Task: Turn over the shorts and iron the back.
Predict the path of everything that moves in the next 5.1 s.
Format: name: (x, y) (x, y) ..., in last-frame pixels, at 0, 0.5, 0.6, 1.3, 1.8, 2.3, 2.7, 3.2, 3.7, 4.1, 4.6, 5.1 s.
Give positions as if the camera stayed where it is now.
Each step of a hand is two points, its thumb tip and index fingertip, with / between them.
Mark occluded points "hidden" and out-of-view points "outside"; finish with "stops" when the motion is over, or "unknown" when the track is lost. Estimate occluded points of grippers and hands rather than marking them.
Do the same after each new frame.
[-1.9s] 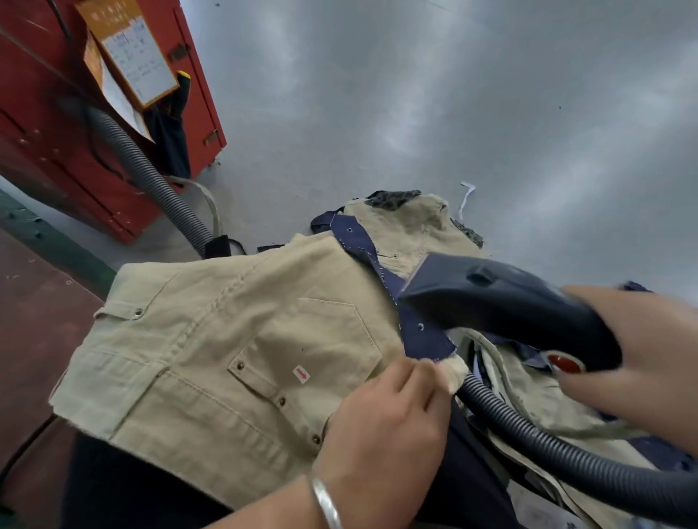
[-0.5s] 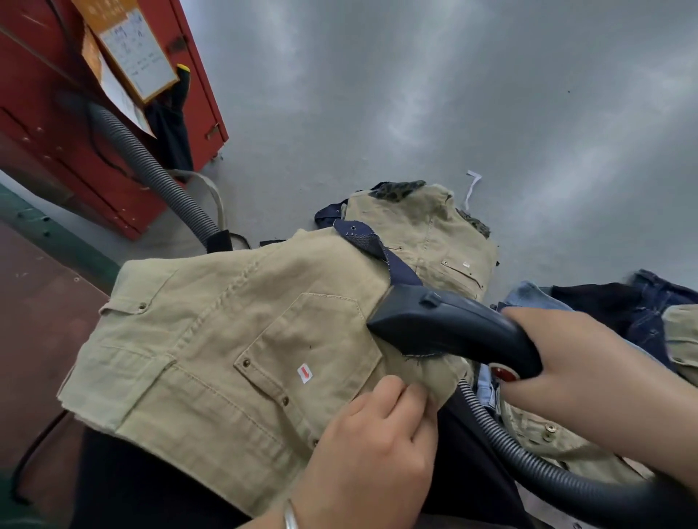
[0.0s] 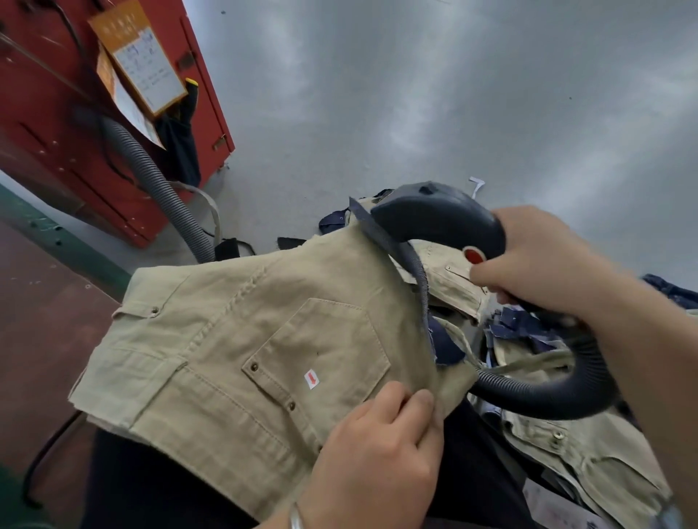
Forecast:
black handheld iron-like tool with hose: (438, 215) (541, 301) (486, 329) (442, 175) (540, 309) (438, 288) (493, 193) (513, 351) (404, 239) (417, 179) (440, 323) (372, 212)
left hand: (419, 394)/(426, 410) (427, 395)/(429, 410) (417, 399)/(426, 412) (450, 457)/(439, 331) (435, 409)/(420, 394) (406, 385)/(408, 397) (381, 407)/(390, 407) (399, 384)/(406, 387) (392, 395)/(403, 403) (396, 401)/(404, 413) (412, 382)/(417, 395) (406, 411)/(411, 436)
right hand: (469, 270)/(474, 257) (583, 403)/(556, 339) (534, 409)/(515, 373) (466, 231)/(467, 220) (579, 390)/(552, 340) (477, 337)/(478, 325) (520, 259)/(521, 245) (567, 437)/(535, 390) (449, 283)/(444, 271) (458, 228)/(451, 212) (479, 356)/(488, 341) (410, 233)/(410, 228)

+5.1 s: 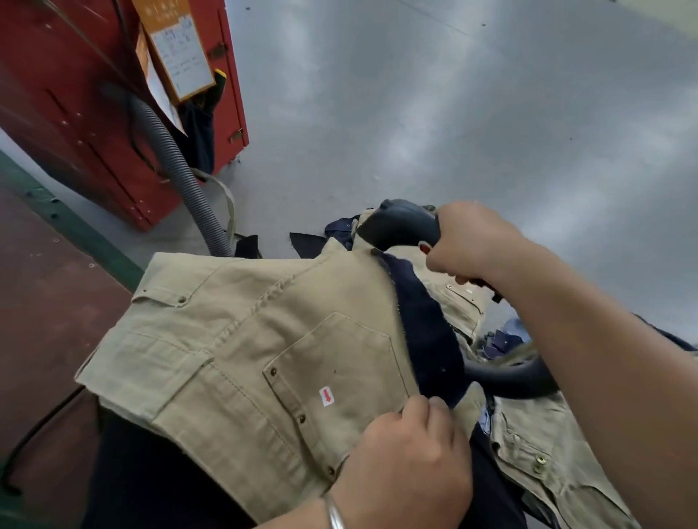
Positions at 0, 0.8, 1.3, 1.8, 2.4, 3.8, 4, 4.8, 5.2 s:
black handheld iron-like tool with hose: (404, 225) (441, 280) (436, 192) (474, 294) (419, 190) (455, 200) (520, 294) (409, 211) (516, 290)
left hand: (430, 423)/(432, 448) (433, 433)/(434, 440) (431, 433)/(433, 448) (430, 437)/(434, 448) (427, 437)/(429, 445) (431, 427)/(436, 437) (436, 428)/(439, 437) (429, 434)/(435, 446) (442, 403)/(444, 408)
right hand: (438, 249)/(438, 244) (494, 328)/(491, 316) (476, 246)/(472, 234) (542, 349)/(517, 328) (467, 235)/(463, 222) (504, 257)/(497, 240) (586, 364)/(543, 321) (451, 251)/(446, 236) (579, 363)/(541, 320)

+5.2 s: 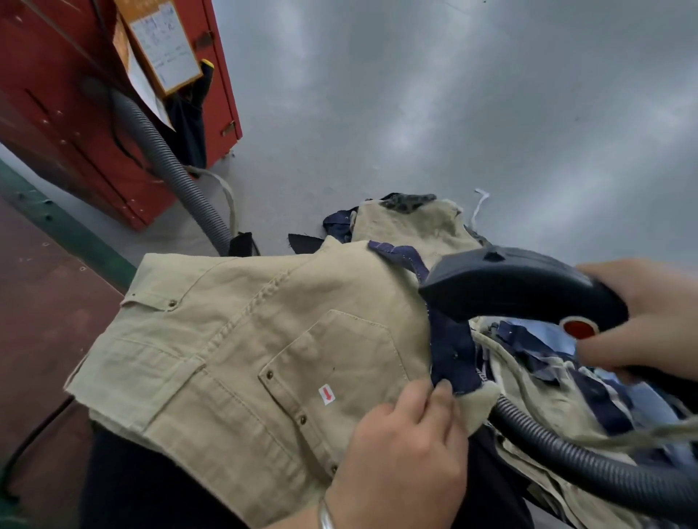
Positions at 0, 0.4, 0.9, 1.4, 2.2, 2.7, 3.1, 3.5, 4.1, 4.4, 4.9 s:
khaki shorts with navy cuffs: (293, 356) (293, 354) (294, 357) (294, 357) (294, 358) (293, 357) (293, 357) (293, 357) (296, 356) (301, 361) (316, 378)
black handheld iron-like tool with hose: (518, 287) (455, 267) (415, 199) (484, 276) (490, 232) (428, 243) (433, 190) (489, 212) (520, 286) (453, 320) (423, 167)
left hand: (440, 407)/(444, 411) (434, 401)/(439, 413) (437, 398)/(439, 415) (433, 409)/(438, 422) (427, 410)/(435, 422) (431, 405)/(437, 421) (433, 417)/(440, 424) (432, 435)/(444, 429) (255, 283)/(207, 237) (258, 270)/(250, 266) (193, 379)/(148, 392)
right hand: (586, 366)/(545, 319) (518, 315)/(508, 295) (461, 241)/(455, 225) (552, 332)/(527, 311) (543, 295)/(526, 271) (481, 284)/(471, 269) (443, 244)/(465, 227) (487, 291)/(519, 259) (492, 379)/(526, 364) (429, 394)/(461, 357) (437, 235)/(447, 210)

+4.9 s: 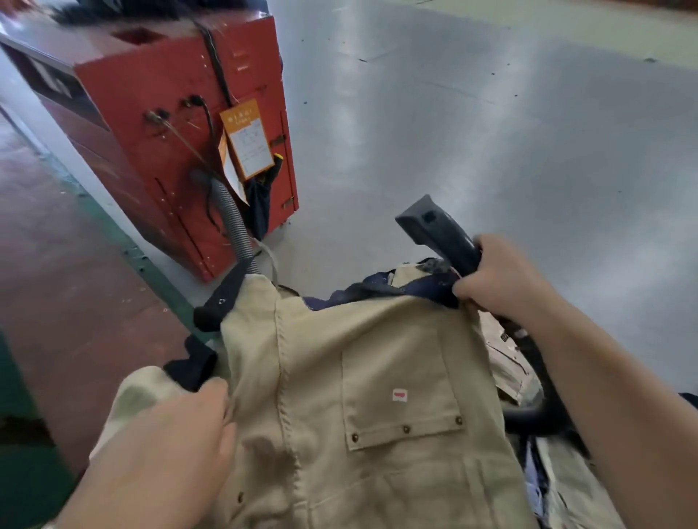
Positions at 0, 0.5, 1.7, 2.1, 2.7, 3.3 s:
khaki shorts with navy cuffs: (344, 409) (333, 382) (383, 423) (447, 404) (424, 358) (427, 351)
black handheld iron-like tool with hose: (443, 236) (446, 290) (450, 328) (461, 265) (412, 316) (443, 301)
left hand: (246, 395)/(213, 400) (444, 423)/(422, 413) (305, 365)/(301, 309) (369, 425)/(354, 387) (450, 473)/(423, 468) (416, 341)/(413, 347)
right hand: (457, 293)/(465, 272) (464, 363)/(468, 332) (470, 381)/(473, 357) (488, 311)/(490, 293) (404, 375)/(448, 357) (426, 366)/(461, 354)

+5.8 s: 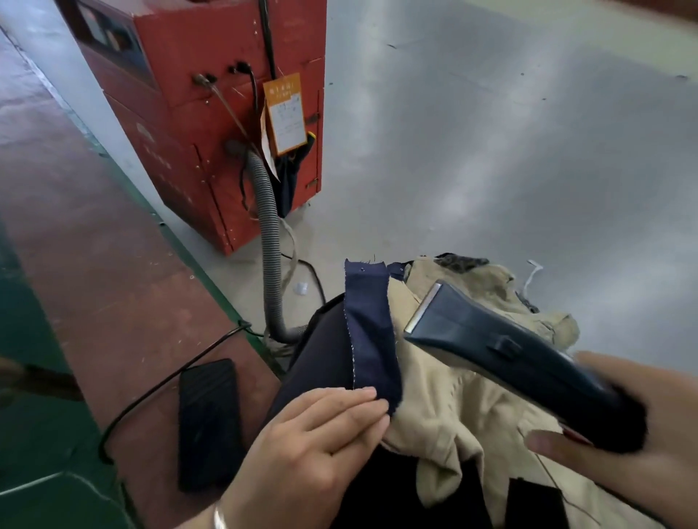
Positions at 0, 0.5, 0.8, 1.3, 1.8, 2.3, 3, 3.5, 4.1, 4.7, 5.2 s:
khaki shorts with navy cuffs: (474, 409) (459, 342) (454, 352) (444, 369) (455, 357) (444, 390) (446, 365) (447, 368) (445, 351) (452, 369) (444, 367)
black handheld iron-like tool with hose: (513, 360) (535, 162) (488, 213) (406, 303) (384, 241) (429, 337) (370, 235) (413, 294) (364, 231) (381, 263) (382, 241)
left hand: (376, 418)/(392, 420) (361, 344)/(371, 327) unknown
right hand: (544, 406)/(551, 363) (599, 230)/(574, 191) unknown

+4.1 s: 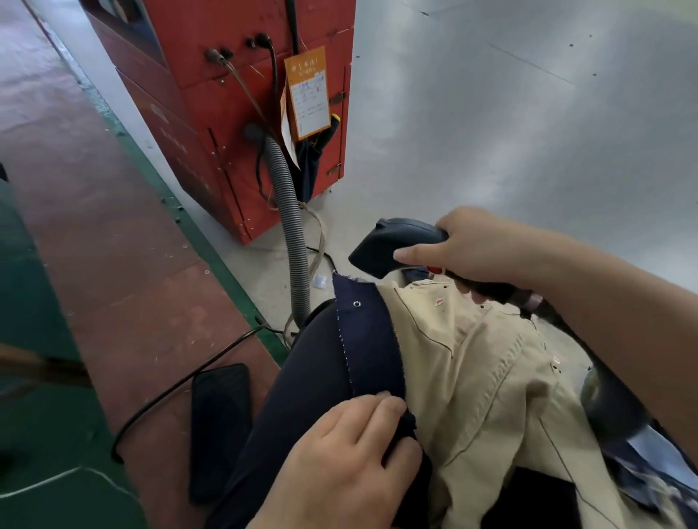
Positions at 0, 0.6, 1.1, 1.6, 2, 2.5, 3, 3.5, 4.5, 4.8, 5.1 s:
khaki shorts with navy cuffs: (491, 398) (500, 423) (489, 418) (494, 416) (498, 419) (491, 410) (505, 420) (509, 425) (495, 424) (491, 419) (476, 419)
black handheld iron-like tool with hose: (397, 243) (422, 297) (428, 278) (371, 257) (435, 269) (392, 223) (359, 248) (383, 255) (445, 319) (439, 259) (496, 297)
left hand: (403, 455)/(400, 469) (425, 466)/(405, 490) (420, 467)/(408, 480) (421, 467)/(406, 483) (423, 462)/(410, 485) (425, 467)/(407, 487) (418, 494)/(415, 501) (419, 489)/(415, 505) (425, 468)/(410, 486) (399, 440)/(396, 448) (361, 397)/(379, 389)
right hand: (392, 249)/(440, 269) (424, 325)/(480, 333) (430, 315)/(466, 308) (364, 272)/(421, 280) (437, 301)/(491, 301) (385, 250)/(449, 255) (352, 263)/(414, 257) (374, 271)/(434, 271) (440, 352)/(496, 356) (438, 281)/(482, 301) (504, 320)/(517, 329)

